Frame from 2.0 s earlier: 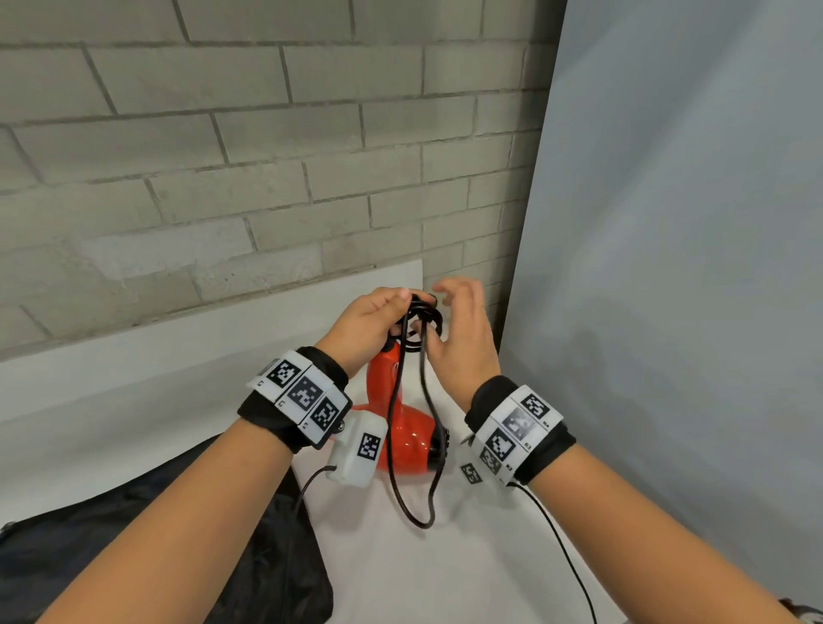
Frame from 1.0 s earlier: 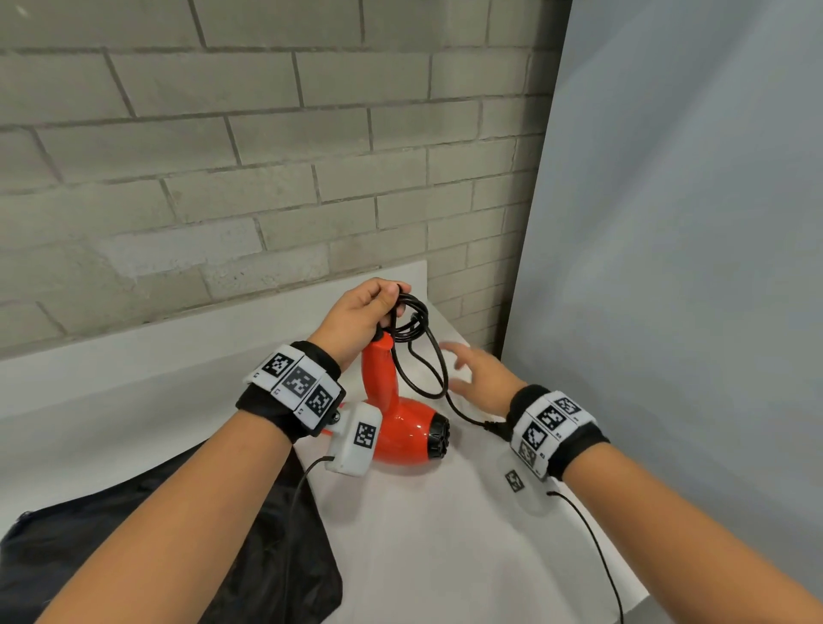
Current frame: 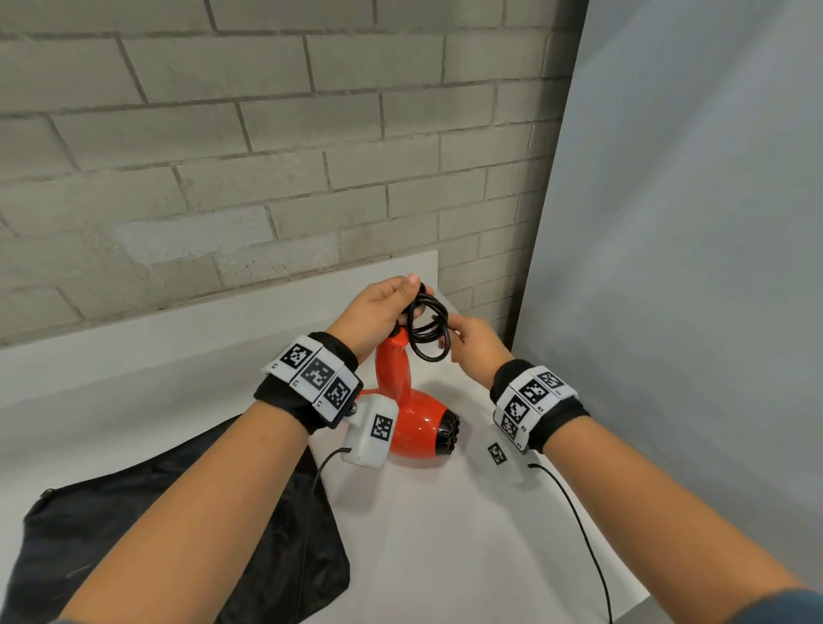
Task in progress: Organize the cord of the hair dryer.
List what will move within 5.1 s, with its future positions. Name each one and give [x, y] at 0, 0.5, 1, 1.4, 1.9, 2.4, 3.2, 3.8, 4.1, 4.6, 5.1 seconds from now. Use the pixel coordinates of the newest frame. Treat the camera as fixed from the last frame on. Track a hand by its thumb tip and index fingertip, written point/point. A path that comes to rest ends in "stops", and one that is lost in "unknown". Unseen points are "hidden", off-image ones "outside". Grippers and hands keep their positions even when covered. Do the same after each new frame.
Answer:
black hair dryer cord: [428, 323] [430, 320] [429, 321] [424, 309] [417, 306] [419, 306] [425, 308] [415, 310] [415, 309] [414, 309] [429, 301]
left hand: [416, 272]/[437, 294] [425, 292]/[434, 294] [431, 300]/[438, 300] [423, 286]/[439, 284] [410, 278]/[419, 279] [413, 279]/[421, 278] [418, 280]/[428, 280] [406, 282]/[421, 275] [407, 280]/[423, 277] [405, 279]/[424, 275] [411, 264]/[435, 257]
right hand: [440, 330]/[429, 339] [491, 359]/[478, 354] [495, 241]/[487, 262] [440, 221]/[428, 245] [458, 319]/[444, 314] [498, 287]/[488, 299] [470, 389]/[444, 367] [467, 419]/[465, 405] [476, 358]/[459, 349] [429, 311]/[428, 294] [422, 292]/[418, 265]

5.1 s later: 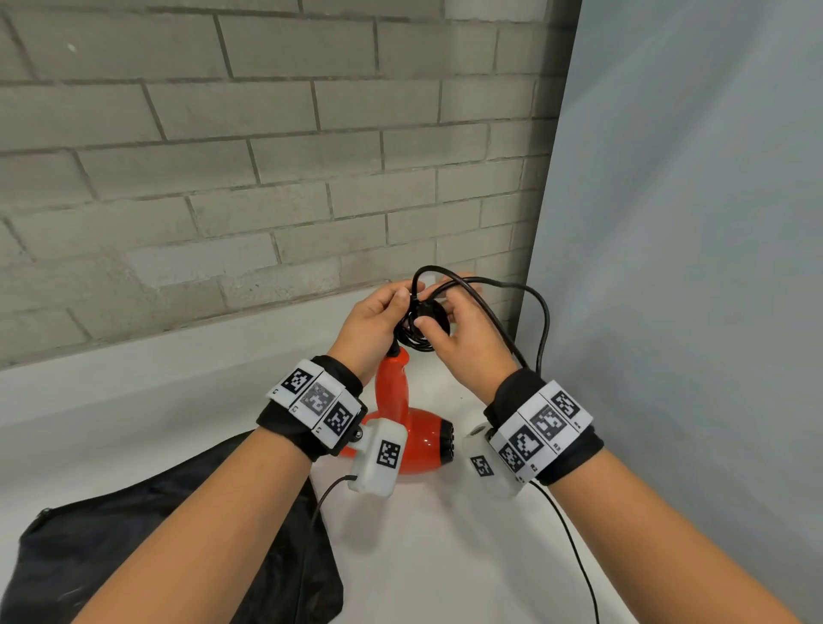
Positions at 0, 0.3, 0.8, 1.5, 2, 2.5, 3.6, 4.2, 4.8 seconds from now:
black hair dryer cord: [423, 324] [421, 330] [425, 334] [419, 332] [411, 335] [413, 334] [428, 349] [409, 332] [424, 335]
left hand: [407, 289]/[429, 283] [410, 296]/[429, 289] [409, 298]/[430, 303] [402, 294]/[424, 283] [386, 294]/[408, 281] [393, 293]/[410, 300] [428, 331]/[435, 308] [399, 309]/[400, 304] [414, 308]/[416, 303]
right hand: [417, 315]/[414, 290] [424, 319]/[424, 307] [426, 338]/[424, 329] [417, 367]/[402, 342] [462, 409]/[467, 403] [426, 374]/[428, 393] [447, 266]/[436, 265] [436, 318]/[420, 328] [459, 396]/[436, 378]

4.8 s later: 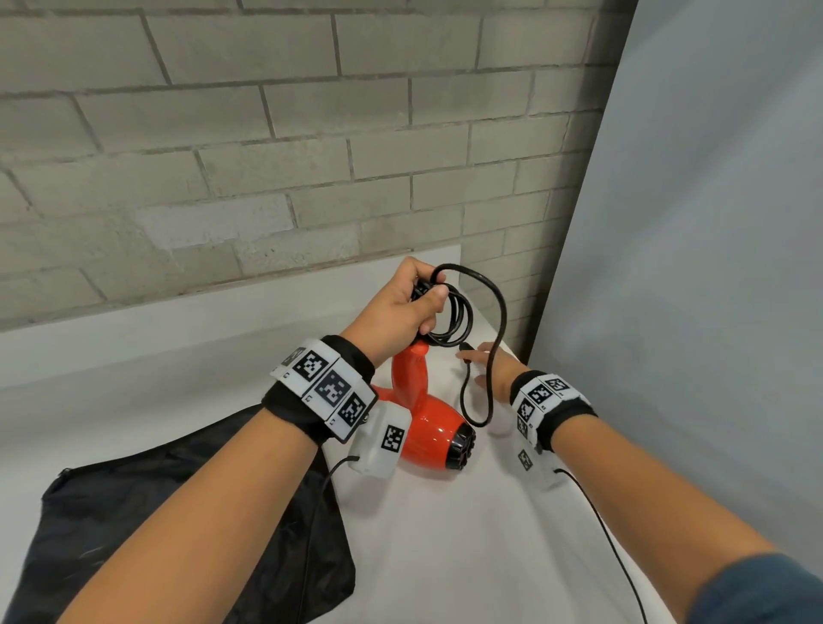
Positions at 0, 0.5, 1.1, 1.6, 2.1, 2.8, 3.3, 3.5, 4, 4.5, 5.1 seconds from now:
red hair dryer: [424, 423] [422, 419] [436, 424] [433, 424] [424, 417] [427, 400] [424, 399] [423, 399] [420, 406] stops
black hair dryer cord: [449, 314] [441, 310] [452, 314] [448, 314] [438, 293] [450, 286] [443, 284] [438, 283] [440, 294] [442, 305] [458, 314]
left hand: [441, 287]/[444, 282] [431, 276]/[430, 277] [448, 273]/[446, 276] [453, 285]/[461, 287] [422, 265]/[432, 237] [438, 256]/[455, 232] [427, 251]/[443, 237] [420, 255]/[437, 240] [426, 257]/[445, 261] [446, 270]/[450, 275] [458, 286]/[475, 276]
right hand: [482, 377]/[458, 357] [494, 338]/[487, 338] [469, 313]/[491, 317] [449, 308]/[441, 284] [502, 406]/[485, 412] [458, 408]/[466, 381] [460, 378]/[457, 381] [474, 397]/[468, 377] [464, 355]/[462, 354] [467, 302]/[453, 307] [484, 254]/[469, 257]

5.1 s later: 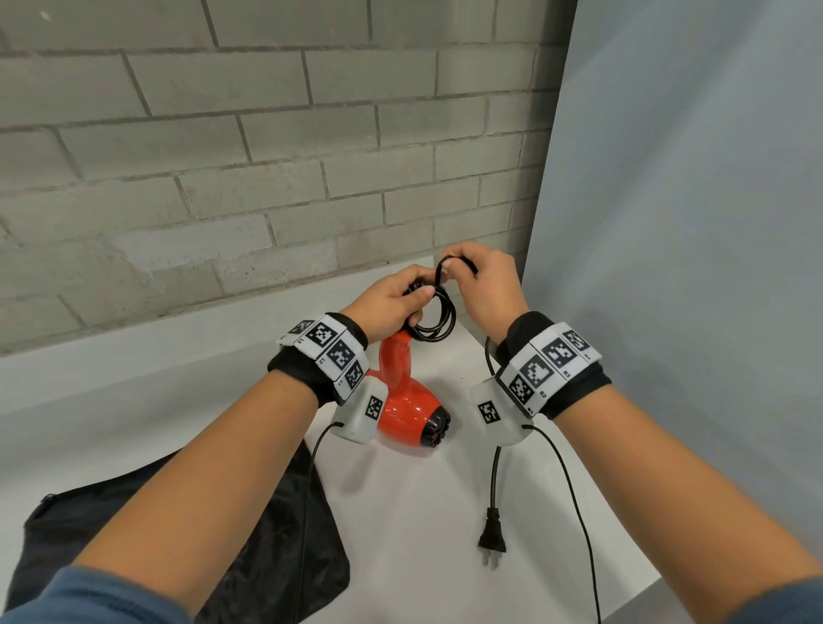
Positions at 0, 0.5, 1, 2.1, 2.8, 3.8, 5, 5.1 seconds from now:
black hair dryer cord: [432, 313] [415, 299] [418, 298] [429, 307] [428, 307] [419, 307] [424, 318] [421, 314]
left hand: [430, 287]/[445, 277] [407, 274]/[417, 268] [409, 273]/[418, 268] [423, 277]/[434, 274] [420, 270]/[434, 246] [409, 273]/[428, 273] [432, 297]/[444, 286] [427, 290]/[437, 281]
right hand: [451, 256]/[438, 260] [478, 375]/[475, 384] [474, 415]/[498, 407] [427, 304]/[436, 298] [452, 409]/[457, 425] [425, 336]/[420, 344] [443, 262]/[437, 273] [454, 270]/[446, 269]

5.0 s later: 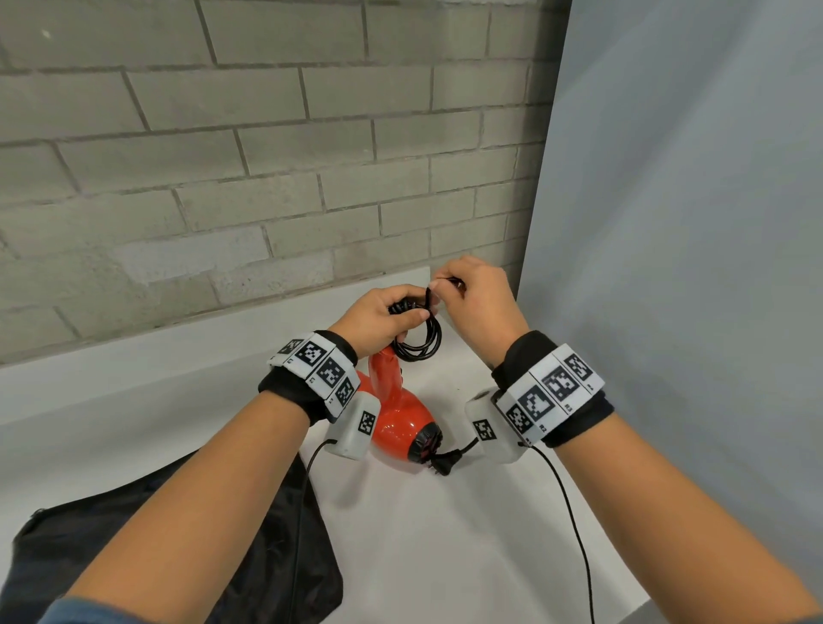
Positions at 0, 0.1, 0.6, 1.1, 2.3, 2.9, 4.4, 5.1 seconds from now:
black hair dryer cord: [418, 331] [415, 326] [408, 312] [399, 312] [411, 316] [403, 310] [411, 319] [397, 309]
left hand: [426, 310]/[438, 298] [421, 302]/[431, 294] [402, 282]/[405, 276] [393, 276]/[401, 277] [408, 287]/[420, 285] [389, 279]/[405, 271] [417, 297]/[425, 290] [391, 280]/[399, 276]
right hand: [436, 275]/[431, 286] [447, 283]/[439, 281] [447, 430]/[445, 425] [435, 296]/[434, 291] [415, 312]/[410, 283] [441, 386]/[432, 369] [445, 297]/[436, 307] [472, 314]/[465, 310]

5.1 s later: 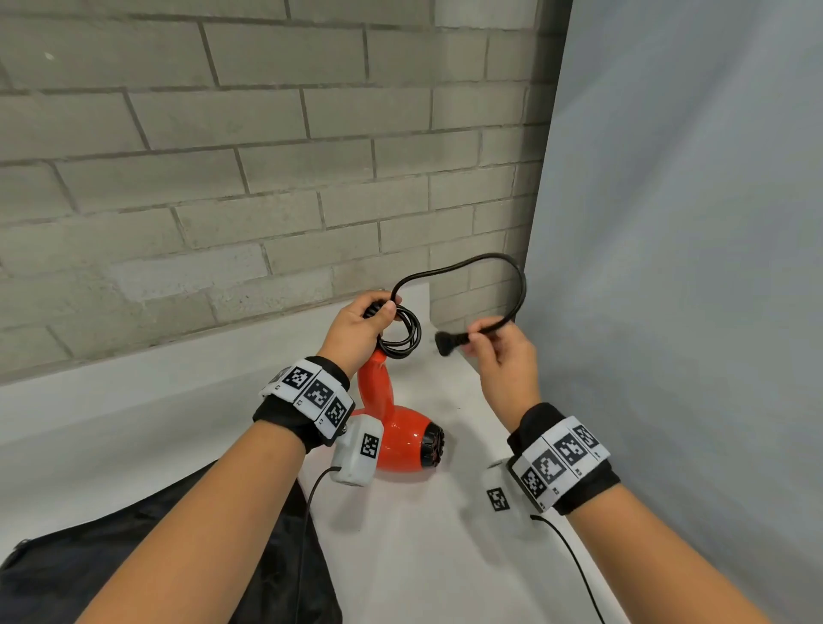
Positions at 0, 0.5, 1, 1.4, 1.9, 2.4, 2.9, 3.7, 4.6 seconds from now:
black hair dryer cord: [399, 329] [411, 331] [423, 334] [412, 337] [411, 341] [423, 346] [422, 344] [406, 332] [412, 338]
left hand: [392, 300]/[400, 296] [404, 300]/[415, 297] [426, 310]/[436, 304] [408, 304]/[421, 302] [417, 306]/[423, 312] [430, 327]/[441, 308] [427, 314]/[439, 314] [397, 298]/[409, 301] [410, 305]/[422, 310]
right hand: [475, 335]/[468, 332] [432, 322]/[426, 321] [426, 329]/[422, 300] [477, 413]/[475, 419] [431, 375]/[417, 377] [468, 283]/[452, 291] [471, 313]/[461, 319] [429, 325]/[443, 316] [401, 329]/[412, 329]

